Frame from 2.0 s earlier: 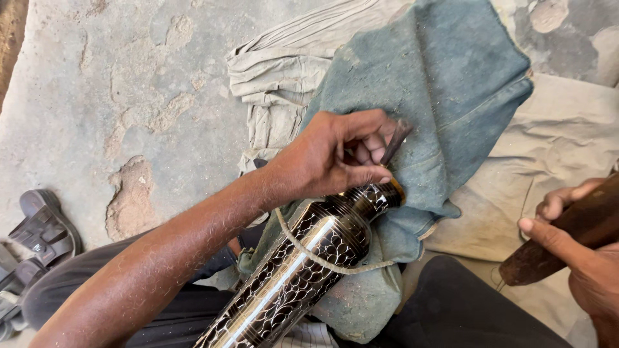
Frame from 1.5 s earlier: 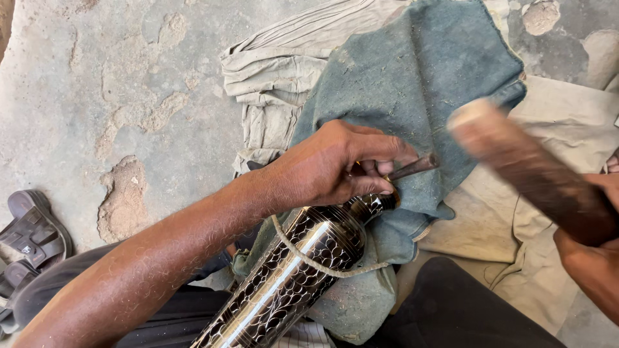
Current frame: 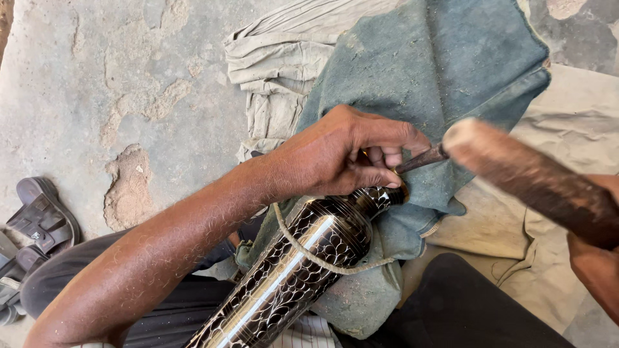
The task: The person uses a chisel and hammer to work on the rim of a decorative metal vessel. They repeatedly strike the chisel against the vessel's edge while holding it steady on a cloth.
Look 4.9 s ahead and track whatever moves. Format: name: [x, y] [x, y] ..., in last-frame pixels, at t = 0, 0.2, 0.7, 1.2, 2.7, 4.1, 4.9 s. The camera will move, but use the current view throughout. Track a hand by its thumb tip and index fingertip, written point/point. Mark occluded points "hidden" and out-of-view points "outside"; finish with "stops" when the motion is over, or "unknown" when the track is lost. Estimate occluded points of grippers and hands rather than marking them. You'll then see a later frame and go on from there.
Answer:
small metal chisel: [416, 162] [416, 161] [415, 160] [412, 159] [405, 160] [247, 230] [228, 217]
wooden stick mallet: [537, 182] [538, 178] [604, 151] [575, 163] [542, 164] [553, 269] outside
black engraved metal vase: [284, 276] [284, 276] [284, 276] [284, 276] [284, 276] [284, 276] [304, 278]
left hand: [401, 186]/[434, 147] [400, 187]/[433, 148] [397, 186]/[429, 149] [396, 183]/[429, 142] [387, 180]/[419, 146] [242, 244]/[261, 240] outside/[276, 268]
right hand: [563, 223]/[558, 213] [552, 213]/[549, 204] [550, 213]/[549, 209] [551, 213]/[553, 212] [569, 212]/[575, 207] [521, 263]/[552, 253] unknown

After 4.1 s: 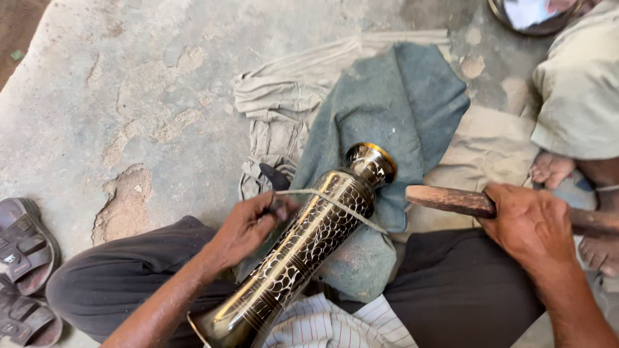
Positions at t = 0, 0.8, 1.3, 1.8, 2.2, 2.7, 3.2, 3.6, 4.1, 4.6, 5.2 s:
small metal chisel: [277, 207] [267, 190] [261, 179] [392, 143] [415, 151] [422, 174] [423, 173] [423, 173] [423, 173] [407, 142] [405, 140]
wooden stick mallet: [493, 207] [543, 225] [575, 237] [509, 290] [538, 207] [480, 230] [453, 242] [450, 243] [493, 244] [517, 251] [515, 134]
black engraved metal vase: [298, 247] [324, 244] [309, 250] stops
left hand: [274, 217]/[287, 216] [307, 276]/[301, 237] [272, 198]/[275, 181] [392, 164]/[384, 154] [408, 166]/[423, 141] [413, 179]/[441, 164] [411, 183]/[442, 169] [413, 184]/[443, 170] [411, 180]/[442, 165] [398, 162]/[409, 135] [398, 159]/[406, 130]

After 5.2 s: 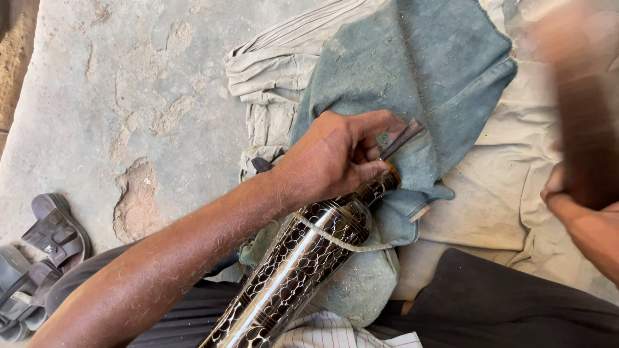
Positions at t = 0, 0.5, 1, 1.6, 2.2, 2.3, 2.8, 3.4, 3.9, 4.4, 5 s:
wooden stick mallet: [583, 116] [519, 148] [535, 149] [611, 187] [604, 139] [529, 148] [538, 139] [515, 164] [523, 167] [594, 231] [602, 216]
left hand: [387, 171]/[399, 129] [385, 171]/[404, 126] [388, 174]/[407, 127] [386, 170]/[393, 133] [389, 169]/[405, 125] [389, 170]/[408, 125] [390, 171]/[411, 132] [390, 170]/[416, 132] [390, 171]/[420, 134] [391, 168]/[424, 127] [387, 164]/[404, 129]
right hand: [554, 191]/[567, 159] [558, 211]/[557, 189] [542, 212]/[545, 187] [566, 210]/[586, 191] [563, 200]/[565, 179] [559, 201]/[559, 182] [552, 204]/[561, 175] [537, 211]/[548, 186] [544, 206]/[557, 196] [561, 215]/[574, 222] [553, 218]/[584, 200]

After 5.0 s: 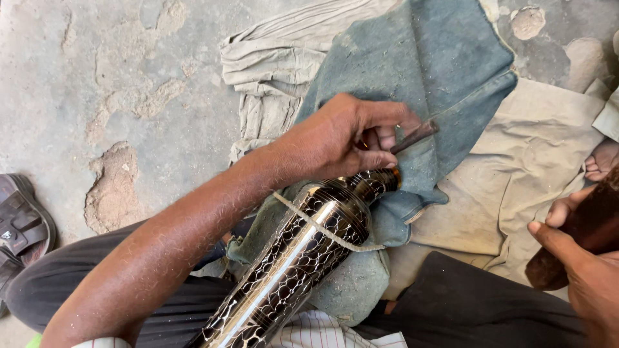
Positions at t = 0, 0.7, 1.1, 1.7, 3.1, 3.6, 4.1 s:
small metal chisel: [409, 140] [408, 144] [409, 145] [406, 146] [439, 184] [440, 180] [436, 176]
wooden stick mallet: [583, 227] [544, 153] [598, 177] [593, 153] [537, 224] [528, 224] [576, 206]
left hand: [395, 165]/[415, 131] [394, 168]/[425, 129] [396, 167]/[428, 129] [395, 168]/[427, 131] [422, 194]/[462, 173] [418, 192]/[461, 168] [413, 184]/[455, 162]
right hand: [539, 227]/[568, 212] [551, 213]/[555, 202] [551, 211]/[557, 193] [546, 210]/[564, 188] [516, 262]/[537, 241] [522, 254]/[539, 235] [521, 243]/[540, 225]

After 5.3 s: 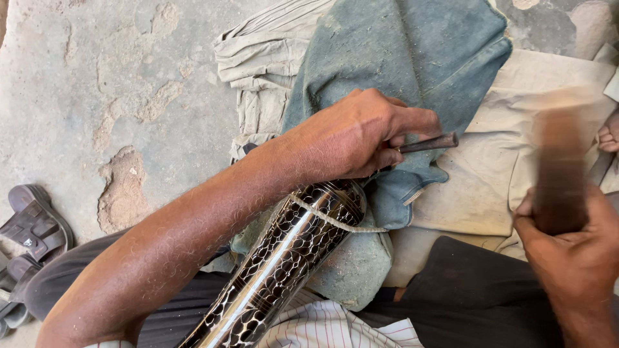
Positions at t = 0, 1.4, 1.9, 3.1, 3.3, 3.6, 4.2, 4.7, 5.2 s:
small metal chisel: [422, 146] [421, 145] [423, 142] [417, 140] [414, 140] [412, 141] [412, 142] [386, 118] [407, 138]
wooden stick mallet: [561, 166] [531, 168] [579, 188] [580, 206] [583, 199] [591, 193] [587, 171] [535, 163] [558, 281]
left hand: [400, 159]/[443, 127] [397, 156]/[439, 128] [400, 156]/[439, 126] [398, 154]/[437, 120] [398, 155]/[434, 123] [398, 153]/[433, 120] [396, 157]/[431, 123] [384, 141]/[417, 98] [388, 161]/[390, 138]
right hand: [522, 208]/[536, 198] [528, 211]/[542, 198] [523, 214]/[540, 201] [528, 202]/[547, 184] [525, 204]/[550, 186] [535, 209]/[558, 191] [531, 207]/[544, 189] [514, 225]/[532, 212] [549, 259]/[539, 241]

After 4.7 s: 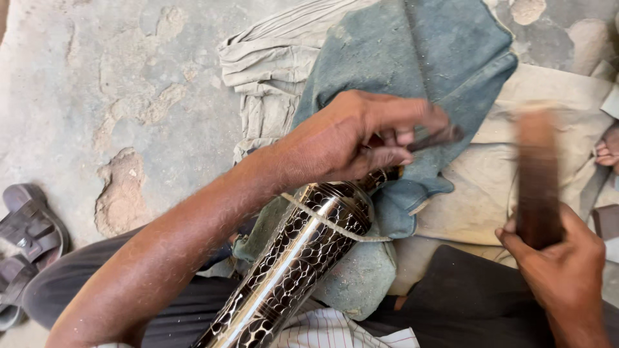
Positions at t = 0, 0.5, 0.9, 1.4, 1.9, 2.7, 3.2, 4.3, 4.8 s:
small metal chisel: [430, 140] [436, 155] [441, 157] [443, 158] [445, 161] stops
wooden stick mallet: [538, 179] [557, 282] [535, 177] [578, 167] [518, 166] [538, 168] [572, 170] [543, 166] [563, 165]
left hand: [425, 159]/[461, 126] [416, 174]/[421, 154] [425, 177]/[447, 148] [425, 178]/[450, 147] [429, 180]/[449, 153] [428, 180]/[452, 152] [434, 178]/[455, 150] [429, 181]/[451, 151] [428, 180]/[449, 152]
right hand: [518, 232]/[535, 221] [550, 263]/[539, 247] [523, 249]/[552, 206] [516, 237]/[533, 203] [518, 226]/[551, 175] [520, 230]/[527, 216] [520, 228]/[533, 209] [518, 223]/[531, 213] [524, 215]/[532, 208]

